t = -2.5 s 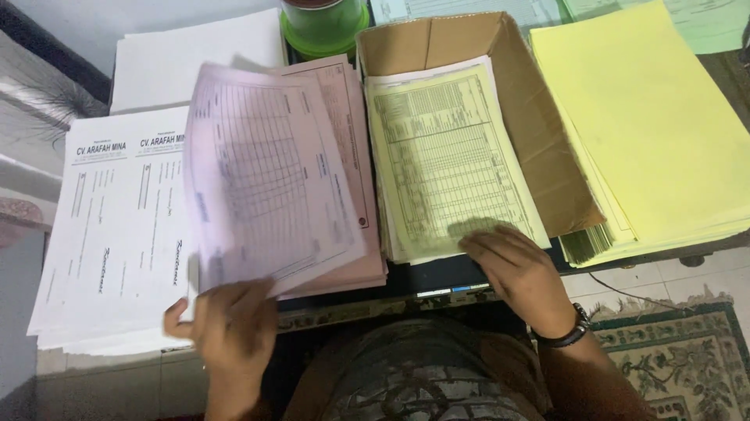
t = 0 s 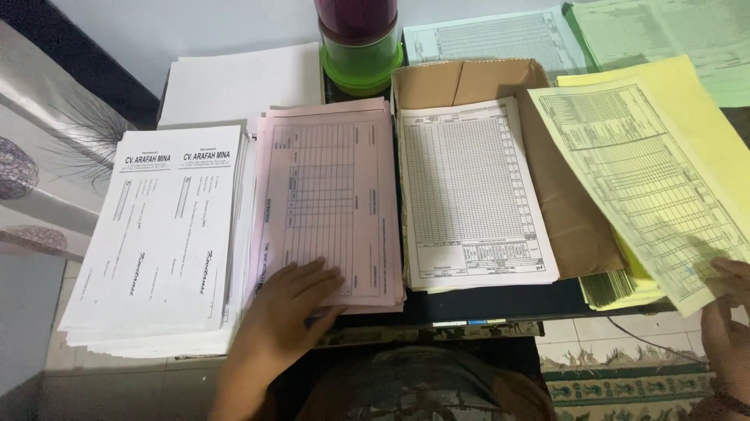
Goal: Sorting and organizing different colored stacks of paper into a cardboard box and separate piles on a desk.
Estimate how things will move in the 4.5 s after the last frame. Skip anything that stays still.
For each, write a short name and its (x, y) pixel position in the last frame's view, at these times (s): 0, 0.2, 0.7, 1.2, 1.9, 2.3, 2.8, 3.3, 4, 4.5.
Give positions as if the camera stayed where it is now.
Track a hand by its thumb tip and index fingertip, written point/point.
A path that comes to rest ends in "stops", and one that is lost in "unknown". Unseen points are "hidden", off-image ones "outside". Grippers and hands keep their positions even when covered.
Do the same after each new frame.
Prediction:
pink sheet with blue table: (325, 207) (323, 204) (310, 185) (323, 197) (330, 196) stops
pale yellow sheet with dense table: (650, 187) (650, 190) (649, 190) (667, 205) (657, 182) (644, 173) stops
white sheet with fine grid: (473, 193) (473, 193) (473, 193) (473, 193) (473, 193) (473, 193) (480, 192) (515, 210) (308, 325) (152, 229)
left hand: (341, 311)/(343, 280) (322, 302)/(332, 283) (336, 278)/(334, 253) (361, 298)/(348, 281) (355, 296)/(344, 281) (358, 291)/(346, 279) (368, 285)/(355, 276) (371, 286)/(351, 272) (169, 269)/(167, 251) (103, 174)/(101, 168)
right hand: (727, 295)/(719, 267) (724, 290)/(715, 263) (722, 286)/(713, 271) (744, 301)/outside (708, 313)/(677, 266) (507, 333)/(507, 305) (509, 300)/(490, 278) (531, 285)/(543, 267) (489, 320)/(510, 297) (496, 275)/(494, 254)

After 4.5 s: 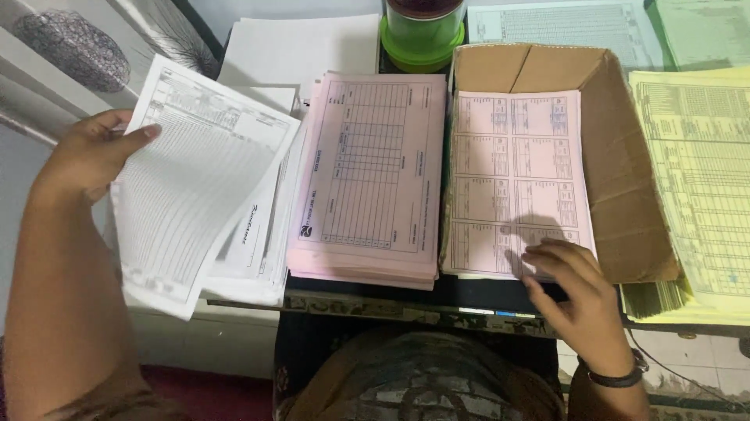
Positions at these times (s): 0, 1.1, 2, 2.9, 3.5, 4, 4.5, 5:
white sheet with fine grid: (193, 187) (207, 190) (212, 185) stops
pink sheet with eight panels: (518, 184) (521, 179) (410, 170) (369, 195) (372, 184) (376, 189) (373, 183) (373, 183)
bright yellow sheet with table: hidden (523, 188) (523, 188) (523, 188) (523, 188) (523, 188) (516, 197) (519, 210)
left hand: (156, 129)/(154, 123) (160, 144)/(132, 125) (340, 256)/(294, 209) (300, 260)/(279, 247) (425, 109)/(391, 57) (425, 101)/(411, 102) (399, 74)/(403, 48) (434, 263)/(468, 229)
right hand: (525, 280)/(526, 259) (576, 278)/(573, 263) (371, 286)/(364, 281) (517, 275)/(510, 263) (496, 267)/(490, 261) (491, 276)/(487, 270) (483, 309)/(475, 275) (507, 311)/(504, 288)

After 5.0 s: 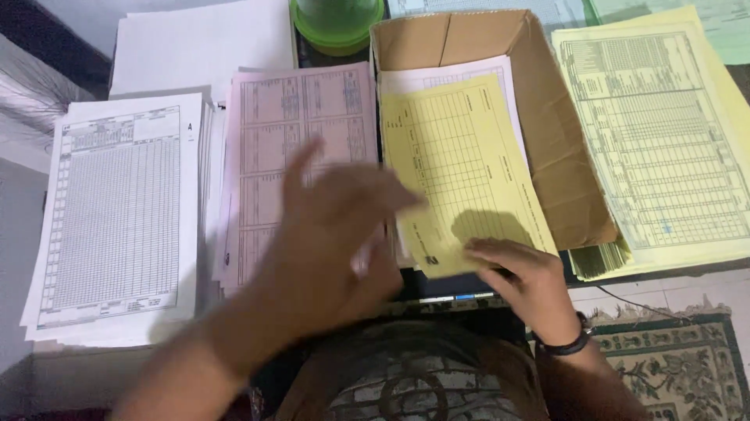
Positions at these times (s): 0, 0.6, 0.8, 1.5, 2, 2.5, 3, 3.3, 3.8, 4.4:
bright yellow sheet with table: (463, 175) (496, 240) (532, 277) (703, 148) (657, 134) (650, 127) stops
white checklist sheet with oval logo: (457, 72) (457, 72) (457, 72) (457, 72) (457, 72) (457, 158) (464, 173) (474, 183) (571, 174) (485, 215)
left hand: (391, 242)/(417, 202) (480, 313)/(500, 285) (485, 297)/(493, 270) (462, 272)/(471, 254) (451, 265)/(463, 245) (442, 259)/(461, 242) (474, 256)/(471, 253) (495, 283)/(488, 273) (468, 289)/(476, 258) (399, 331)/(351, 315)
right hand: (473, 271)/(467, 250) (522, 314)/(509, 297) (587, 344)/(564, 324) outside/(743, 206) (660, 253)/(642, 213) (640, 317)/(647, 293) (477, 275)/(483, 260) (467, 282)/(496, 258) (603, 257)/(649, 225) (573, 200)/(558, 212)

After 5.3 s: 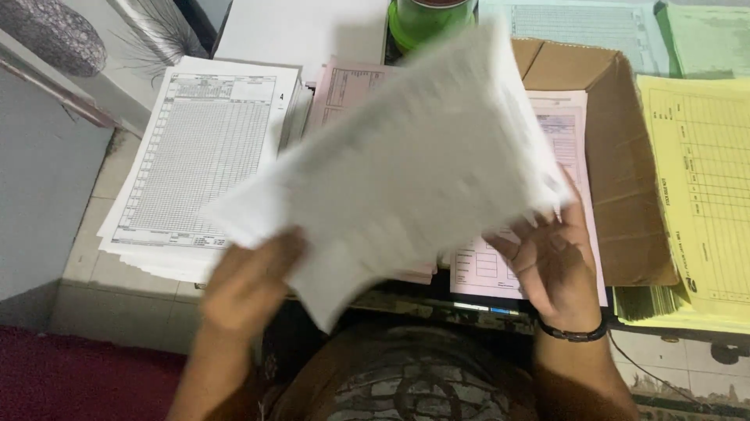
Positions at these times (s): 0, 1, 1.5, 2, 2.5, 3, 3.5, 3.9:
white checklist sheet with oval logo: (393, 175) (195, 155) (201, 163) (200, 157) stops
pink sheet with two receipt forms: (533, 193) (513, 189) (510, 199) (504, 180) (394, 201) (363, 186) (346, 172) (353, 168)
pale yellow sheet with three tables: hidden hidden (542, 192) (542, 192) (542, 192) (542, 192) (542, 192) (511, 189)
left hand: (290, 272)/(292, 260) (160, 244)/(174, 215) (153, 253)/(169, 218) (267, 268)/(248, 293) (324, 254)/(318, 271) (295, 260)/(294, 266) (307, 247)/(308, 253) (330, 259)/(321, 251)
right hand: (546, 232)/(540, 174) (535, 298)/(520, 273) (530, 298)/(521, 283) (491, 301)/(505, 301) (417, 295)/(432, 282) (493, 295)/(499, 274) (454, 284)/(459, 253) (496, 285)/(485, 268)

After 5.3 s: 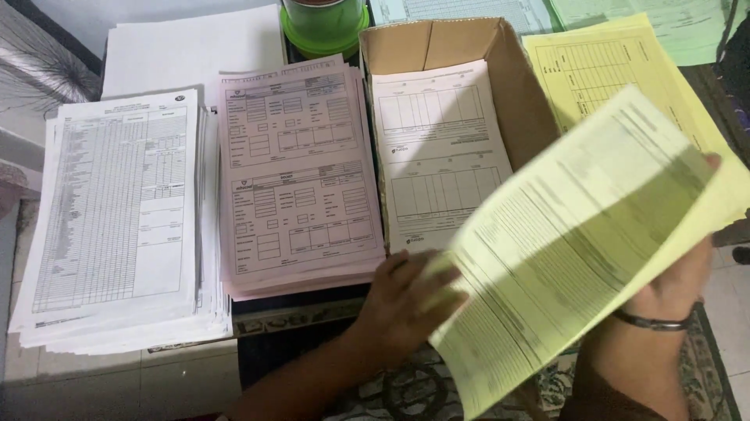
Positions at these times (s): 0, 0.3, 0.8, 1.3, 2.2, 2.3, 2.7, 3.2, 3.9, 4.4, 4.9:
pale yellow sheet with three tables: (568, 251) (498, 217) (473, 206) (473, 225) (627, 128) (625, 129) (620, 131) (608, 132) stops
white sheet with two tables: (443, 158) (443, 158) (443, 158) (443, 158) (443, 158) (443, 158) (439, 160) (448, 179) (518, 214) (482, 240) (185, 212)
left hand: (461, 300)/(460, 294) (421, 287)/(421, 262) (404, 282)/(409, 255) (442, 312)/(445, 290) (451, 277)/(455, 247) (450, 274)/(455, 251) (446, 269)/(451, 249) (449, 268)/(450, 273) (481, 331)/(481, 316) (391, 305)/(404, 305) (143, 272)/(141, 245)
right hand: (678, 197)/(748, 179) (601, 285)/(639, 305) (469, 376)/(491, 353) (492, 300)/(481, 294) (701, 220)/(694, 207) (696, 227)/(684, 207) (677, 248)/(653, 212) (577, 311)/(565, 300) (546, 326)/(515, 280) (585, 234)/(556, 266) (540, 242)/(516, 187)

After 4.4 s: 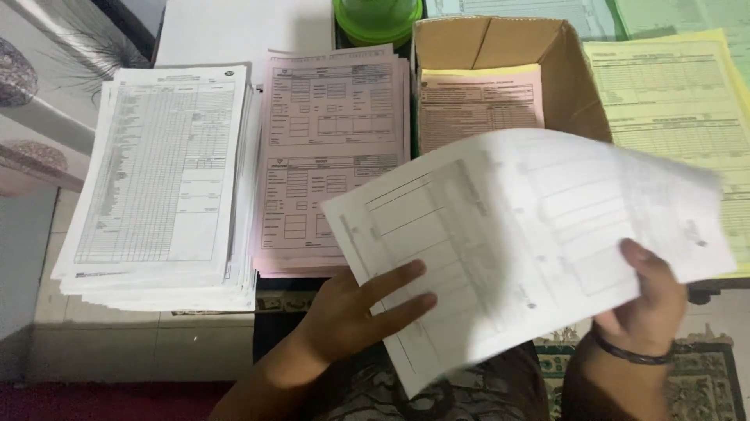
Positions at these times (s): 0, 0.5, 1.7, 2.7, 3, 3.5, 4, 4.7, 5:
white sheet with two tables: (516, 246) (225, 182) (160, 184) (168, 162) stops
pink checklist sheet: (480, 108) (480, 108) (499, 151) (337, 195) (332, 160) (326, 140) (319, 101) (327, 119) (327, 139)
left hand: (411, 299)/(424, 300) (182, 233)/(183, 208) (129, 284)/(120, 223) (267, 249)/(268, 240) (293, 239)/(284, 231) (326, 261)/(329, 238) (368, 264)/(339, 196) (367, 261)/(346, 206) (359, 244)/(340, 211)
right hand: (630, 253)/(592, 283) (578, 256)/(557, 196) (559, 252)/(546, 240) (340, 266)/(335, 258) (345, 273)/(336, 265) (491, 233)/(480, 231) (486, 230)/(476, 226) stops

